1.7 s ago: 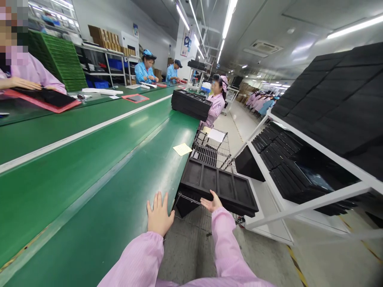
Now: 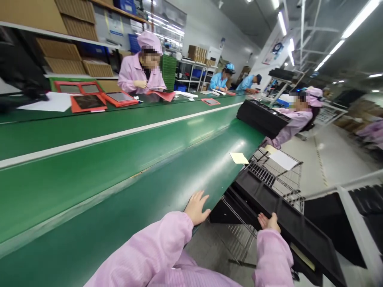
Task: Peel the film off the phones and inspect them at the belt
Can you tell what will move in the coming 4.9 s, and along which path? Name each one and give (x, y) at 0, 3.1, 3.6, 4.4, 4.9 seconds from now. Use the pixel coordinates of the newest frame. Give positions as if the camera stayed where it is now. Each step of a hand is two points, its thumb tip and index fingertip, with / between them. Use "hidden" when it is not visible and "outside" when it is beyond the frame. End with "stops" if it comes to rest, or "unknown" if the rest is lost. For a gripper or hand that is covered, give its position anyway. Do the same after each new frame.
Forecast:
black foam phone tray: hidden hidden hidden (107, 245) (102, 236)
black phone with film: hidden hidden hidden (76, 262) (77, 241)
black phone with film: hidden hidden hidden (121, 226) (112, 212)

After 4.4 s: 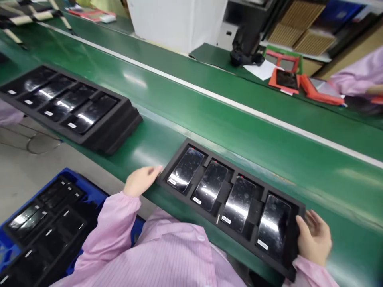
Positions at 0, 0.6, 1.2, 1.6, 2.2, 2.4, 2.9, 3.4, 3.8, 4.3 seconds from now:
black foam phone tray: (229, 203) (229, 193) (228, 189) stops
black phone with film: (239, 204) (241, 191) (226, 165) stops
black phone with film: (274, 224) (275, 209) (272, 201) stops
left hand: (163, 167)/(159, 172) (185, 139)/(187, 137) (189, 129)/(194, 130) (188, 129)/(194, 130) (188, 130)/(193, 130) (188, 137)/(194, 132) (181, 149)/(193, 141) (180, 146)/(192, 139) (181, 147)/(192, 139) (186, 151)/(193, 142)
right hand: (297, 215)/(310, 207) (275, 175)/(284, 169) (188, 151)/(190, 147) (192, 153)/(191, 154) (200, 156)/(199, 157) (199, 156)/(198, 157) (201, 156)/(200, 158) (201, 155)/(201, 158) (200, 154)/(197, 153) (194, 153)/(189, 149)

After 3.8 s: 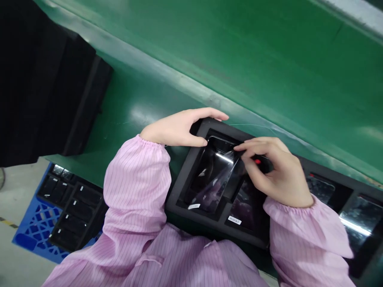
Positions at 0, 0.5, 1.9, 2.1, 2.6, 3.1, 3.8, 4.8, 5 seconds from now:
left hand: (206, 142)/(230, 121) (215, 147)/(229, 125) (217, 149)/(228, 128) (224, 149)/(234, 124) (231, 153)/(241, 131) stops
right hand: (245, 158)/(242, 158) (235, 159)/(225, 149) (278, 175)/(273, 164) (270, 174)/(273, 166) (269, 170)/(267, 162) (269, 171)/(269, 166) (273, 173)/(270, 173) (311, 192)/(319, 200) (312, 192)/(319, 201)

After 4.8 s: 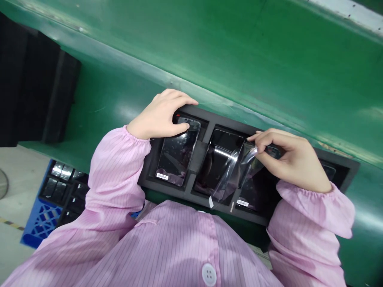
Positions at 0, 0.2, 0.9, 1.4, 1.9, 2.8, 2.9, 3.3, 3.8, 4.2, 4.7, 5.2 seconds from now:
left hand: (187, 125)/(198, 107) (188, 125)/(198, 107) (204, 154)/(226, 116) (213, 156)/(232, 119) (212, 158)/(231, 119) (243, 136)/(237, 125) (242, 149)/(244, 126) (221, 163)/(247, 123) (220, 163)/(246, 122) (225, 166)/(246, 122) (238, 171)/(251, 127) (235, 166)/(252, 126)
right hand: (255, 151)/(260, 156) (255, 150)/(259, 157) (238, 151)/(230, 151) (236, 155)/(232, 147) (295, 143)/(292, 127) (245, 155)/(253, 150) (246, 153)/(253, 149) (251, 153)/(251, 151) (283, 165)/(288, 172) (283, 165)/(295, 173) (260, 157)/(255, 152) (255, 182)/(249, 181)

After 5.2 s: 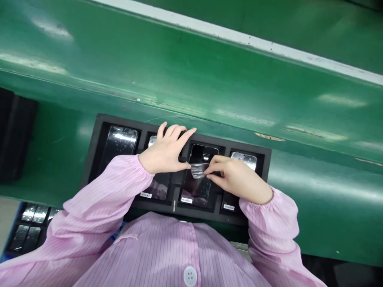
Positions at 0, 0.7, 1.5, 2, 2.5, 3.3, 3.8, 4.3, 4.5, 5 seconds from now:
left hand: (191, 165)/(195, 129) (189, 160)/(197, 144) (193, 160)/(196, 139) (193, 161)/(200, 134) (192, 160)/(200, 135) (193, 158)/(200, 135) (193, 159)/(200, 135) (192, 159)/(199, 135) (193, 162)/(200, 135) (195, 159)/(196, 134)
right hand: (209, 175)/(204, 176) (208, 162)/(206, 165) (202, 162)/(198, 155) (247, 162)/(243, 156) (235, 162)/(235, 156) (267, 176)/(273, 180) (265, 174)/(269, 178) (253, 167)/(253, 154) (244, 172)/(244, 159) (310, 176)/(316, 161)

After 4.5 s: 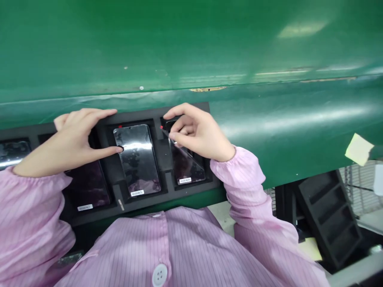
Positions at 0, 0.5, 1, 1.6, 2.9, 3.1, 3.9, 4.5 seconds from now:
black phone with film: (13, 156) (13, 156) (19, 182) outside (78, 165) (29, 198) (45, 222) (23, 193)
black phone with film: (86, 175) (86, 175) (86, 175) (86, 175) (82, 170) (34, 208) (67, 218) (73, 211)
black phone with film: (138, 160) (138, 160) (138, 160) (141, 167) (99, 163) (78, 182) (107, 194) (116, 193)
black phone with film: (187, 153) (187, 153) (187, 149) (133, 153) (95, 159) (70, 187) (101, 209) (115, 207)
left hand: (124, 146)/(120, 111) (125, 142)/(116, 111) (71, 178)/(14, 170) (23, 172)/outside (69, 165)/(77, 152) (6, 212)/(21, 171) (90, 243)/(28, 194) (72, 217)/(57, 225)
right hand: (173, 135)/(166, 120) (229, 110)/(231, 87) (175, 154)/(193, 126) (119, 162)/(138, 124) (58, 179)/(92, 122) outside/(61, 143) unknown

